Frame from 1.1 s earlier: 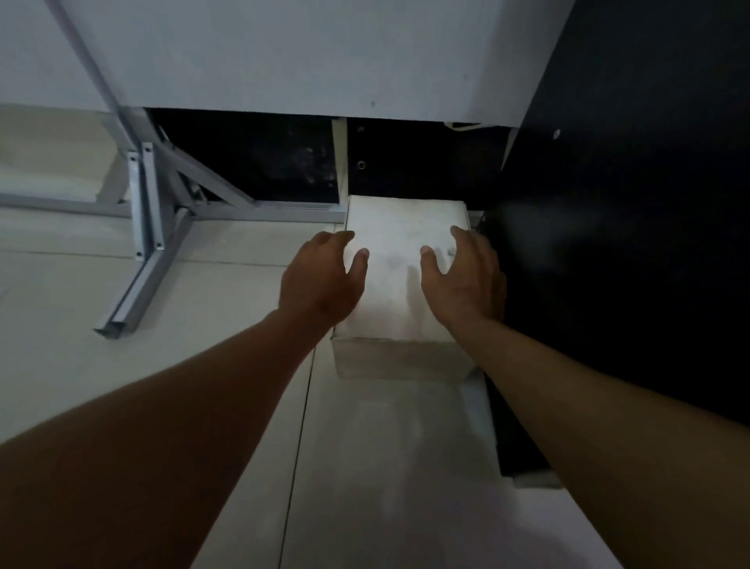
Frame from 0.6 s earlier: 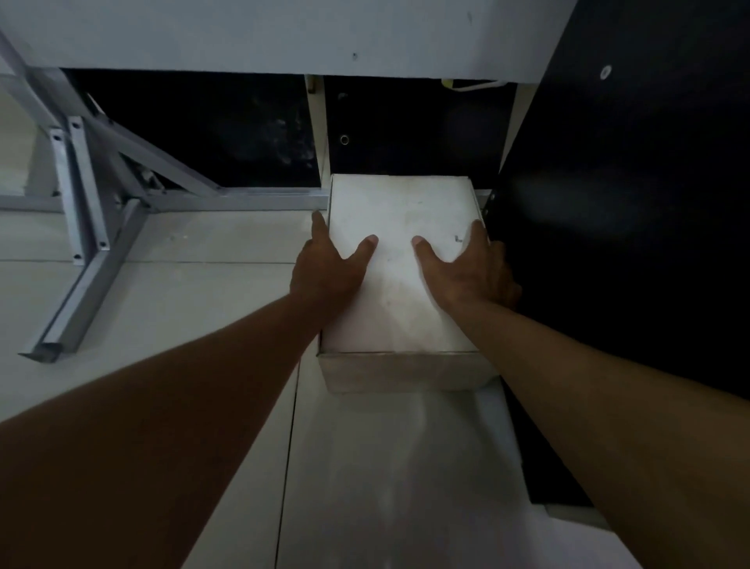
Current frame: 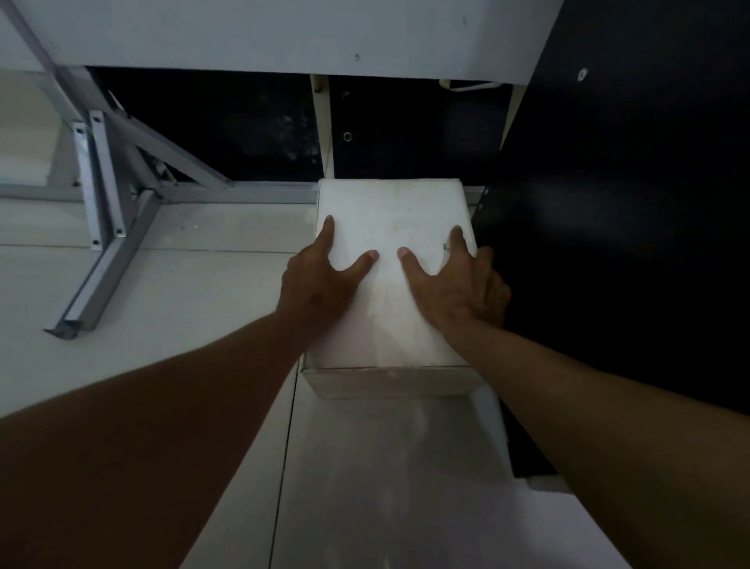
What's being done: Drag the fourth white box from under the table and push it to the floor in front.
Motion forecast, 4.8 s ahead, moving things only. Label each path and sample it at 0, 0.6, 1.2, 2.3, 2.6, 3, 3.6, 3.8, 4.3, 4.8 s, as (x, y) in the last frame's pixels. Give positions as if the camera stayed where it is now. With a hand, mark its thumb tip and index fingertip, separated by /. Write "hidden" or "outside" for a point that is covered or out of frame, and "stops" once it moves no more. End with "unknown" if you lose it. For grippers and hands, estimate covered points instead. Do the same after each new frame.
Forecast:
white cardboard box: (394, 279) (250, 210) hidden hidden hidden hidden hidden hidden hidden outside
left hand: (373, 247)/(324, 211) (183, 175)/outside unknown
right hand: (406, 244)/(460, 222) (282, 158)/(382, 70) unknown

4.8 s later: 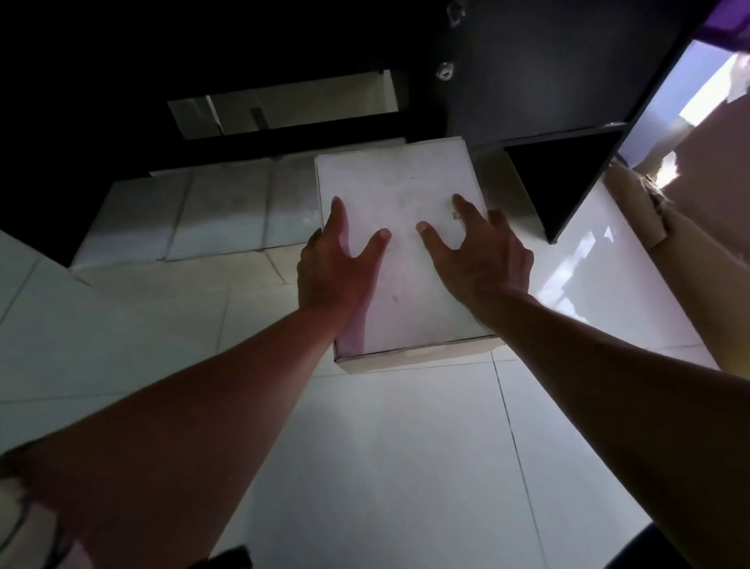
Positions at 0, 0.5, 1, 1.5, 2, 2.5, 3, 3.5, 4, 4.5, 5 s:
white cardboard box: (404, 249) (449, 287) (433, 306) (430, 308) (431, 306) (422, 274) (415, 235) (410, 215) (403, 196) stops
left hand: (383, 223)/(330, 192) (437, 266)/(393, 237) (419, 289)/(383, 263) (429, 326)/(413, 286) (415, 384)/(410, 306) (413, 340)/(403, 271) (402, 284)/(396, 242) (397, 258)/(395, 228) (394, 231)/(390, 203) (385, 237)/(388, 203) (385, 245)/(389, 211)
right hand: (425, 221)/(456, 198) (469, 266)/(495, 246) (450, 289)/(470, 274) (433, 317)/(434, 290) (436, 382)/(435, 309) (430, 335)/(435, 287) (416, 283)/(425, 243) (404, 260)/(419, 218) (399, 238)/(413, 199) (393, 237)/(411, 195) (394, 243)/(413, 201)

